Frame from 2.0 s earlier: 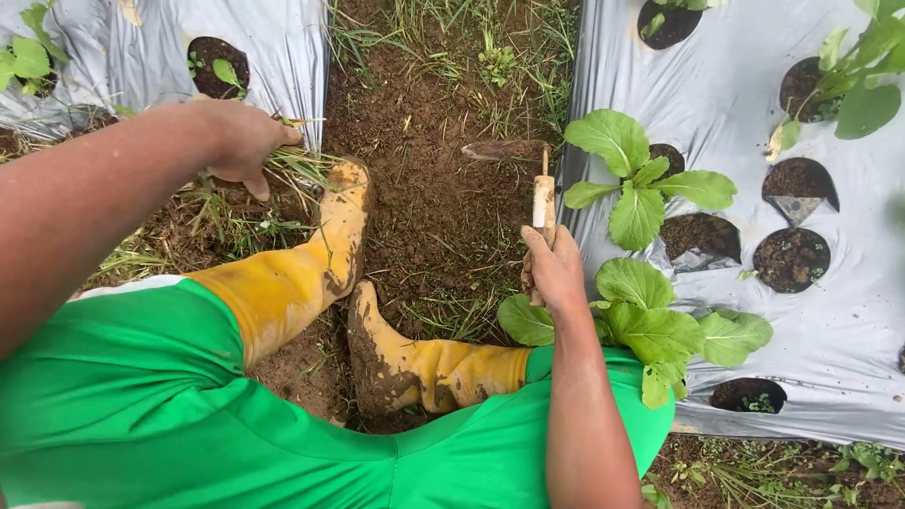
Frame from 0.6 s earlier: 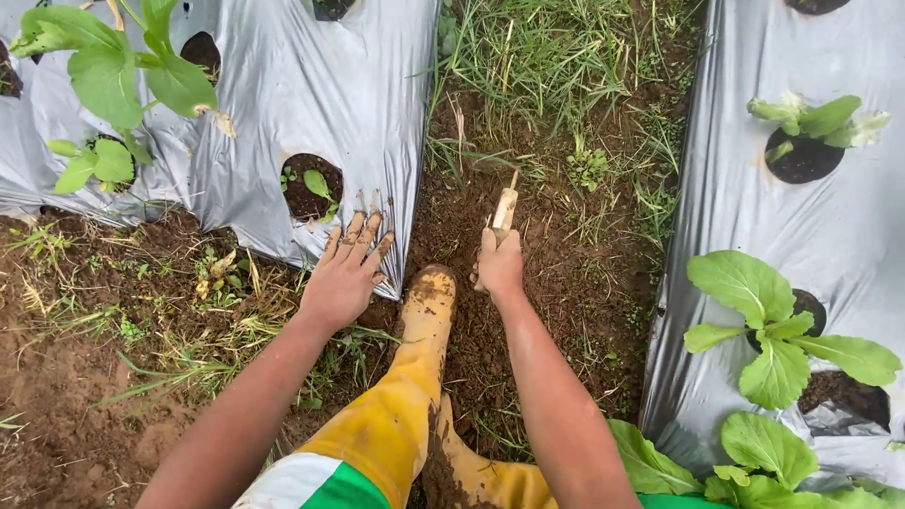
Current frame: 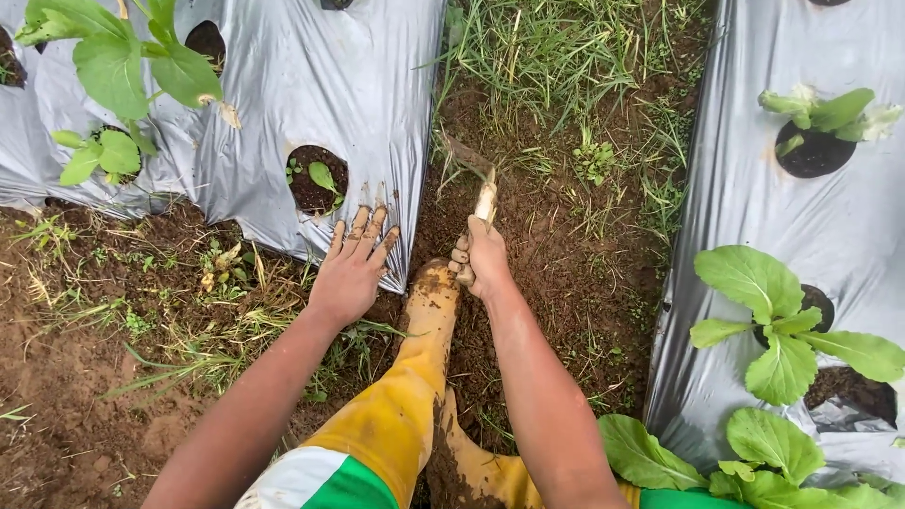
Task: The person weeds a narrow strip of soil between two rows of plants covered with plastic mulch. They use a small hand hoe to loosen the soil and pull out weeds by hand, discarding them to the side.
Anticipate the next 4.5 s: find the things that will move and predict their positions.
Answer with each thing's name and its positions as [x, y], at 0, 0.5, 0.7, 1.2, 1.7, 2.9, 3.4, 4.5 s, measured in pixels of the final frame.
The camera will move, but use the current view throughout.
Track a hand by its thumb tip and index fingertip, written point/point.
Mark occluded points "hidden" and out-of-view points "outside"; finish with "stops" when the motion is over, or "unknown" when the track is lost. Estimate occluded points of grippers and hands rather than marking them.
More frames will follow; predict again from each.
small hand hoe with wooden handle: [486, 194] [475, 176] [470, 174] [488, 209] [497, 198] [518, 230] [571, 178] [648, 183]
right hand: [474, 217]/[473, 230] [463, 204]/[454, 211] [457, 196]/[452, 205] [476, 241]/[475, 254] [488, 228]/[483, 239] [506, 258]/[503, 269] [544, 207]/[538, 218] [587, 209]/[589, 207]

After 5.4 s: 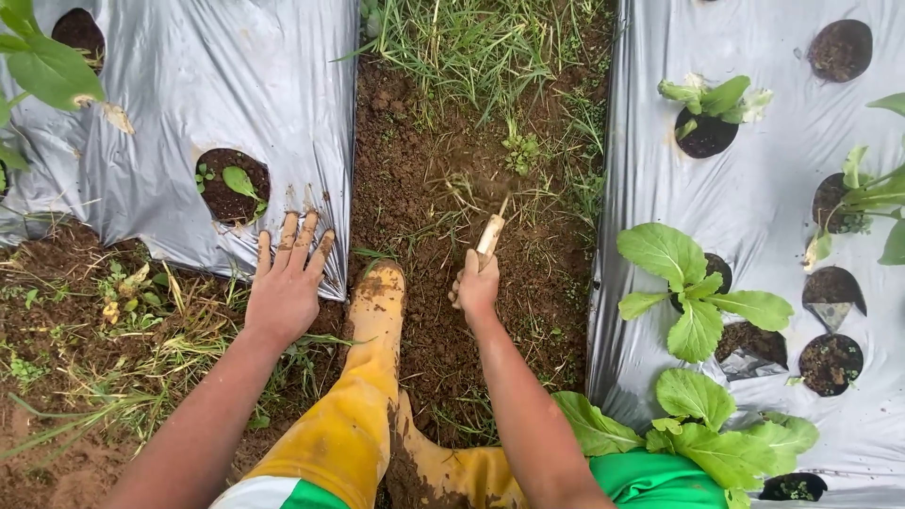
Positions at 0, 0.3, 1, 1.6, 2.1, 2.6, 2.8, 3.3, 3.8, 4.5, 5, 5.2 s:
small hand hoe with wooden handle: [493, 228] [535, 229] [517, 232] [447, 305] [498, 265] [512, 366] [500, 362] [498, 358] [513, 344] [558, 324] [574, 270] [584, 254]
left hand: [318, 273]/[331, 237] [318, 275]/[331, 238] [321, 274]/[332, 237] [389, 280]/[377, 274] [395, 297]/[387, 281] [405, 306]/[397, 282] [452, 336]/[435, 307] [475, 341]/[450, 348] [453, 333]/[446, 325] [450, 347]/[439, 323] [459, 322]/[448, 318] [483, 253]/[465, 240]
right hand: [475, 251]/[470, 260] [507, 253]/[507, 257] [487, 255]/[482, 272] [446, 338]/[452, 354] [489, 291]/[488, 306] [520, 399]/[530, 411] [518, 409]/[538, 412] [518, 404]/[535, 396] [528, 388]/[546, 385] [555, 358]/[557, 372] [565, 306]/[572, 319] [573, 296]/[579, 304]

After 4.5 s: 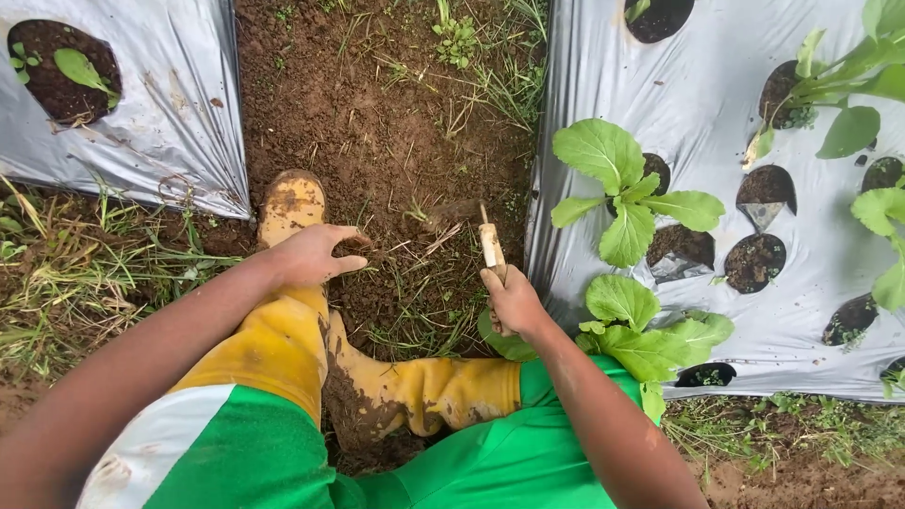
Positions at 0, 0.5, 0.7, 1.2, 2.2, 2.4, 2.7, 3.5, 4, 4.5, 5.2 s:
small hand hoe with wooden handle: [489, 238] [504, 178] [515, 160] [522, 146] [530, 131] [502, 146] [588, 120] [601, 133] [557, 133] [551, 148] [540, 152]
left hand: [369, 266]/[360, 241] [368, 236]/[360, 234] [393, 157]/[375, 143] [438, 123]/[428, 128] [431, 138]/[420, 154] [434, 152]/[423, 163] [480, 177]/[461, 175] [510, 135]/[501, 138] [497, 149]/[501, 158] [496, 148]/[492, 161] [505, 155]/[496, 172]
right hand: [486, 273]/[488, 287] [494, 218]/[503, 232] [503, 207]/[511, 216] [506, 196]/[511, 200] [509, 178]/[503, 190] [498, 184]/[495, 198] [566, 176]/[566, 185] [579, 188]/[584, 204] [540, 196]/[563, 193] [540, 204]/[556, 203] [540, 206]/[555, 209]

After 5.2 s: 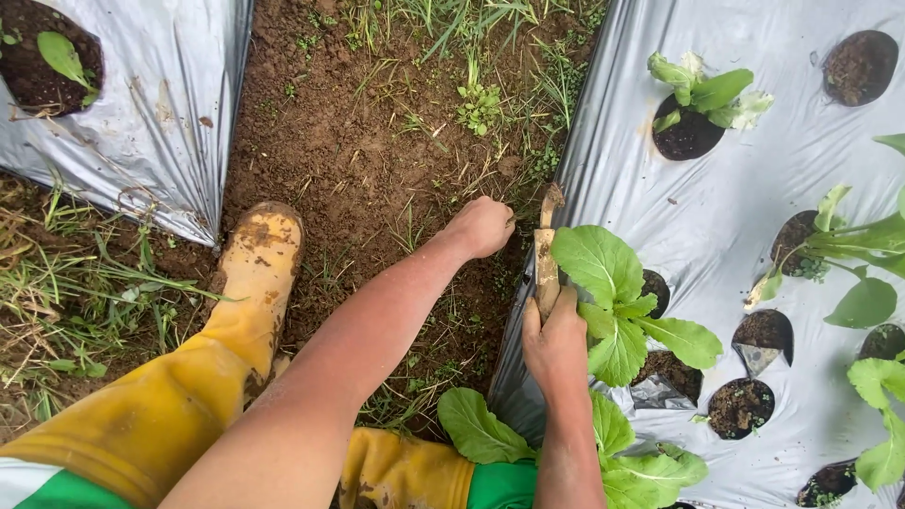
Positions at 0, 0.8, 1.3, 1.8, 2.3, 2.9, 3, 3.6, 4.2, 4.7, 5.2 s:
small hand hoe with wooden handle: [546, 243] [574, 246] [567, 228] [538, 237] [629, 234] [624, 238] [618, 240] [592, 284] [431, 352] [470, 376] [567, 398]
small handful of thin weeds: [511, 221] [503, 213] [480, 173] [462, 174] [493, 153] [542, 165] [538, 165] [428, 303] [336, 151] outside hidden
left hand: [510, 229]/[497, 242] [505, 216]/[489, 235] [483, 178]/[479, 207] [457, 167]/[457, 194] [496, 160]/[494, 173] [543, 181]/[549, 169] [540, 178]/[542, 173] [426, 312]/[416, 307] [325, 164]/[299, 154] outside outside
right hand: [534, 300]/[549, 305] [543, 305]/[555, 314] [539, 287]/[548, 302] [525, 287]/[532, 303] [576, 289]/[557, 303] [577, 297]/[557, 311] [573, 298]/[554, 311] [566, 314]/[552, 329] [413, 385]/[416, 371] [443, 397]/[435, 404] [508, 412]/[503, 417]

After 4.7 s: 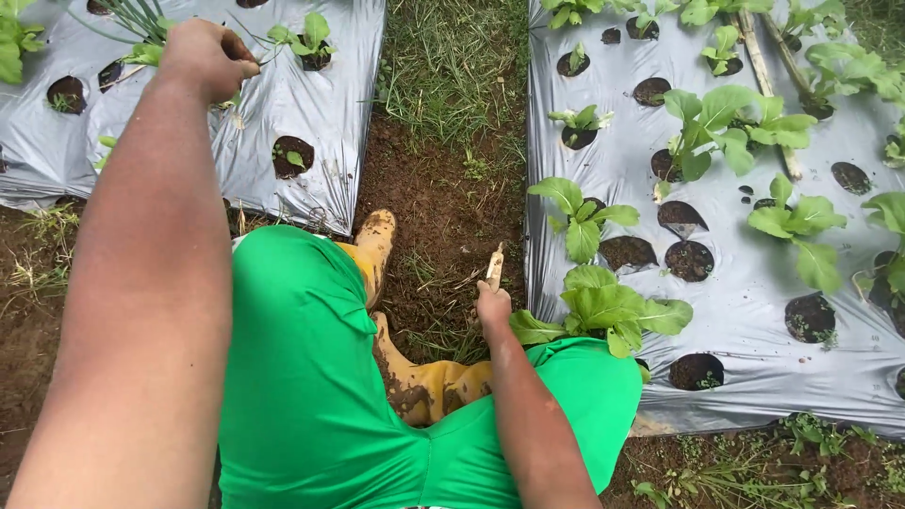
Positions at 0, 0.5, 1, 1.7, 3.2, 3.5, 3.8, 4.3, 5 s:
small hand hoe with wooden handle: [495, 263] [550, 246] [587, 222] [597, 215] [497, 231] [512, 211] [594, 181] [595, 178] [600, 186]
left hand: [259, 69]/[252, 71] [251, 145]/[242, 144] [473, 194]/[468, 194] [459, 242]/[448, 254] [429, 227]/[428, 242] [433, 231]/[422, 224] [498, 247]/[490, 250] [508, 264]/[508, 265] [504, 276]/[499, 278]
right hand: [483, 282]/[480, 294] [520, 268]/[520, 277] [564, 255]/[567, 263] [578, 247]/[567, 248] [494, 246]/[497, 259] [517, 237]/[518, 247] [570, 214]/[564, 211] [580, 209]/[565, 215] [576, 218]/[566, 216]

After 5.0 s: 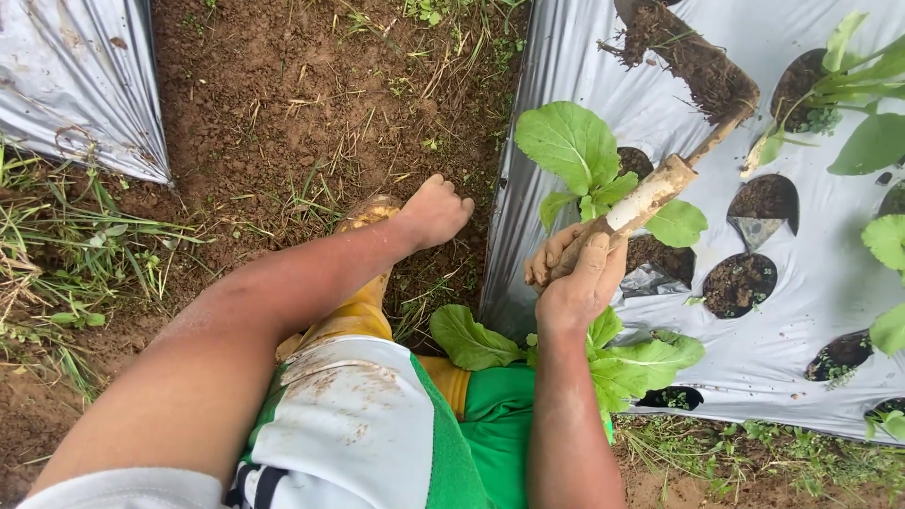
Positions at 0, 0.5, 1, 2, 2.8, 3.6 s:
small hand hoe with wooden handle: [669, 178] [680, 175] [676, 172] [525, 149] [531, 161] [535, 160]
left hand: [463, 218]/[455, 216] [503, 183]/[490, 169] [475, 203]/[461, 203] [503, 231]/[509, 229] [484, 246]/[485, 259] [486, 223]/[473, 223]
right hand: [599, 237]/[582, 218] [616, 234]/[589, 224] [613, 233]/[589, 223] [502, 206]/[522, 221] [514, 205]/[504, 187] [514, 210]/[511, 187]

